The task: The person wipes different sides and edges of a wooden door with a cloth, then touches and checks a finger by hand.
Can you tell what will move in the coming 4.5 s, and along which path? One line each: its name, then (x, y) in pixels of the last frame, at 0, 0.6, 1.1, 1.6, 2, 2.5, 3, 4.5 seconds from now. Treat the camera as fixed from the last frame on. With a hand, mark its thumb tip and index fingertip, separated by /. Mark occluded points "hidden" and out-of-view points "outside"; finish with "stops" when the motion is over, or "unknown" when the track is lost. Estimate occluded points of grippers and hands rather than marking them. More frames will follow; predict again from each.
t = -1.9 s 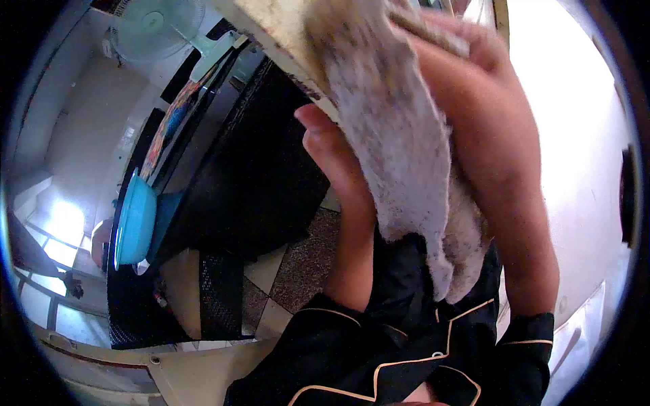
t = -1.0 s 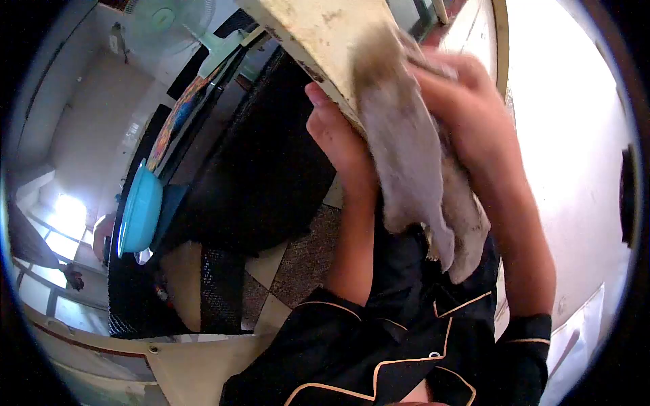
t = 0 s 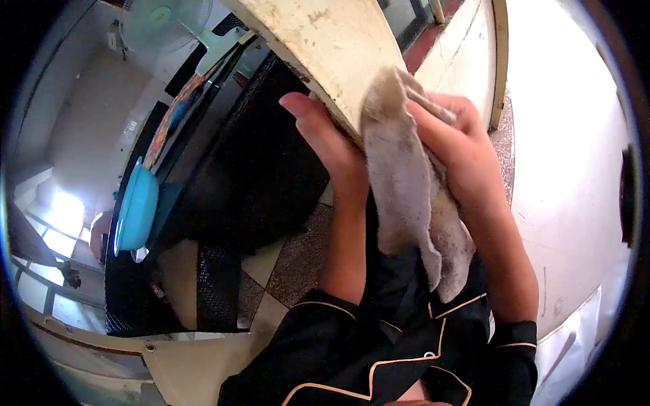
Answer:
dirty grey cloth: (408, 183) (369, 166) (363, 164) (394, 192) (341, 154) (365, 178) (341, 150) (298, 128)
left hand: (273, 108)/(315, 52) (265, 124)/(336, 71) (263, 117)/(324, 59) (270, 106)/(343, 72) (276, 109)/(348, 74) (268, 107)/(355, 79) (276, 102)/(341, 66) (278, 96)/(344, 80)
right hand: (395, 89)/(379, 106) (350, 110)/(345, 124) (324, 92)/(340, 108) (382, 133)/(386, 156) (316, 85)/(325, 93) (339, 95)/(346, 120) (284, 43)/(300, 56) (253, 26)/(287, 47)

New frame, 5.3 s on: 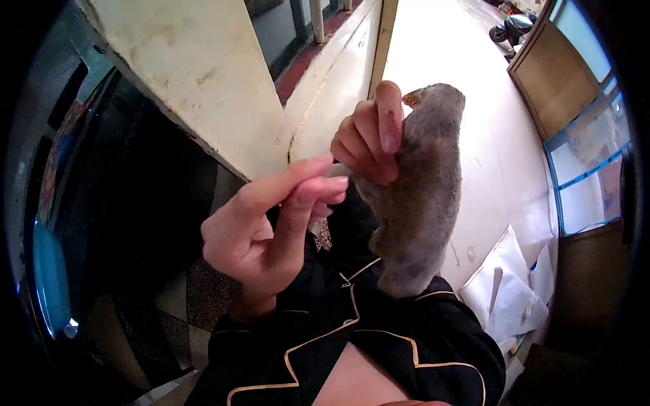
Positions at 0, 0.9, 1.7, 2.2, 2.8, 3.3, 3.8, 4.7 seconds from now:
dirty grey cloth: (421, 193) (314, 169) (320, 168) (323, 167) (293, 128) (236, 94) (209, 76) (220, 108)
left hand: (312, 190)/(309, 164) (338, 167)/(325, 126) (354, 147)/(358, 98) (340, 176)/(332, 134) (276, 143)/(254, 98) (241, 156)/(232, 95) (223, 131)/(223, 98) (216, 150)/(228, 138)
right hand: (439, 120)/(399, 141) (317, 154)/(306, 127) (489, 89)/(404, 21) (435, 190)/(354, 62) (285, 109)/(283, 82) (247, 80)/(245, 50) (244, 64)/(242, 40) (229, 74)/(253, 67)

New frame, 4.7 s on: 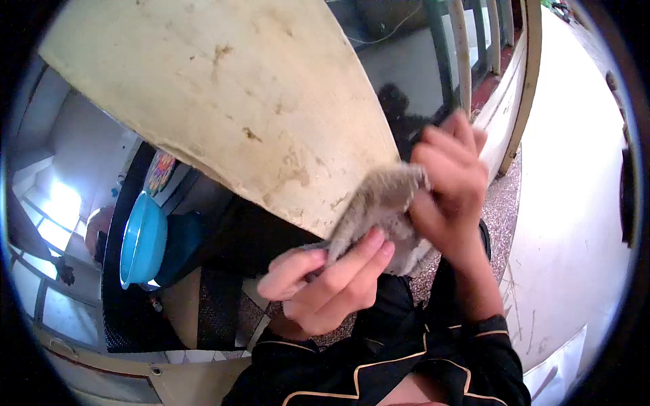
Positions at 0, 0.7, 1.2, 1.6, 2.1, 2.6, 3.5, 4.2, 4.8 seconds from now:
dirty grey cloth: (381, 213) (394, 223) (389, 219) (397, 214) (385, 219) (354, 237) (356, 265) (291, 208) (310, 208)
left hand: (368, 258)/(383, 250) (379, 262)/(399, 256) (391, 252)/(354, 249) (385, 234)/(363, 257) (368, 244)/(349, 263) (352, 245)/(321, 270) (328, 247)/(283, 231) (285, 206)/(252, 234) (289, 184)/(258, 222)
right hand: (396, 173)/(422, 174) (403, 190)/(431, 194) (409, 195)/(435, 184) (409, 181)/(428, 165) (389, 192)/(408, 172) (371, 218)/(386, 196) (359, 220)/(366, 193) (320, 155)/(318, 135) (326, 138)/(319, 105)

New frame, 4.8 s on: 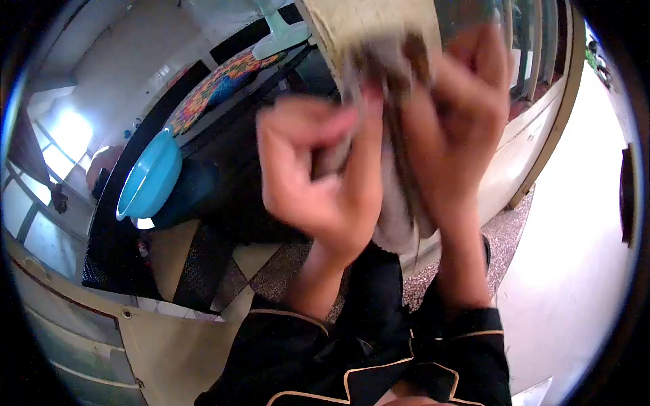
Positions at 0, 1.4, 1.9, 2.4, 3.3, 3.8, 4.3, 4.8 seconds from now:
dirty grey cloth: (389, 132) (397, 238) (415, 241) (417, 244) (440, 246) (408, 198) (418, 131) (399, 157)
left hand: (374, 109)/(339, 132) (369, 246)/(352, 233) (356, 281)/(356, 273) (431, 251)/(431, 236) (349, 306)/(348, 304) (328, 202)/(326, 187) (422, 98)/(324, 16) (393, 100)/(335, 149)
right hand: (411, 85)/(413, 58) (414, 210)/(439, 210) (431, 214)/(452, 213) (431, 216)/(455, 222) (464, 220)/(473, 210) (421, 127)/(470, 67) (416, 49)/(445, 46) (431, 79)/(442, 56)

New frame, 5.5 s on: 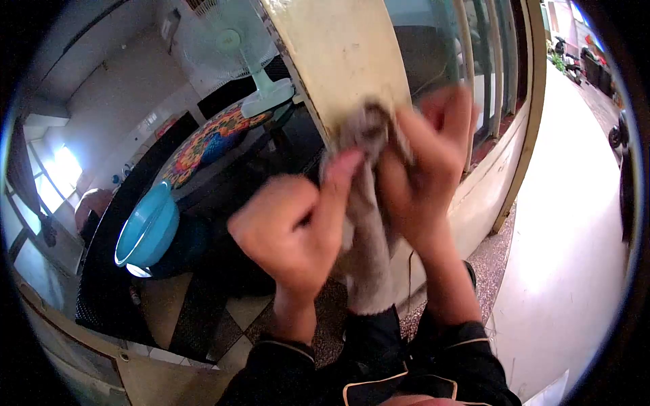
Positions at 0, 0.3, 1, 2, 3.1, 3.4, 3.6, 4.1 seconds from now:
dirty grey cloth: (366, 198) (365, 240) (380, 241) (368, 227) (452, 252) (468, 232) (459, 206) (434, 194)
left hand: (347, 163)/(321, 213) (344, 195)/(330, 236) (363, 194)/(346, 238) (337, 178)/(337, 206) (433, 57)/(352, 35) (419, 111)/(348, 41) (419, 91)/(348, 42) (383, 65)/(316, 30)
right hand: (393, 149)/(399, 132) (384, 196)/(397, 184) (378, 185)/(389, 172) (372, 169)/(393, 157) (459, 208)/(464, 200) (463, 190)/(460, 176) (455, 156)/(445, 129) (427, 133)/(422, 87)

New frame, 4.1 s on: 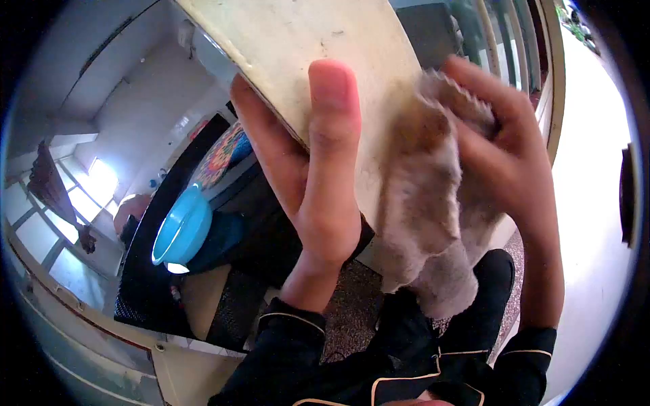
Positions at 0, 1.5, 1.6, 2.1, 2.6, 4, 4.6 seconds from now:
dirty grey cloth: (432, 193) (465, 194) (458, 217) (394, 293) (410, 273) (403, 260) (392, 268)
left hand: (316, 73)/(276, 40) (341, 186)/(323, 86) (357, 199)/(335, 97) (387, 322)/(376, 231) (408, 274)/(368, 233) (374, 171)/(388, 167) (391, 175)/(386, 179)
right hand: (418, 126)/(410, 74) (454, 111)/(452, 75) (454, 141)/(462, 116) (418, 255)/(442, 281) (438, 214)/(464, 225) (482, 228)/(521, 183) (471, 266)/(493, 240)

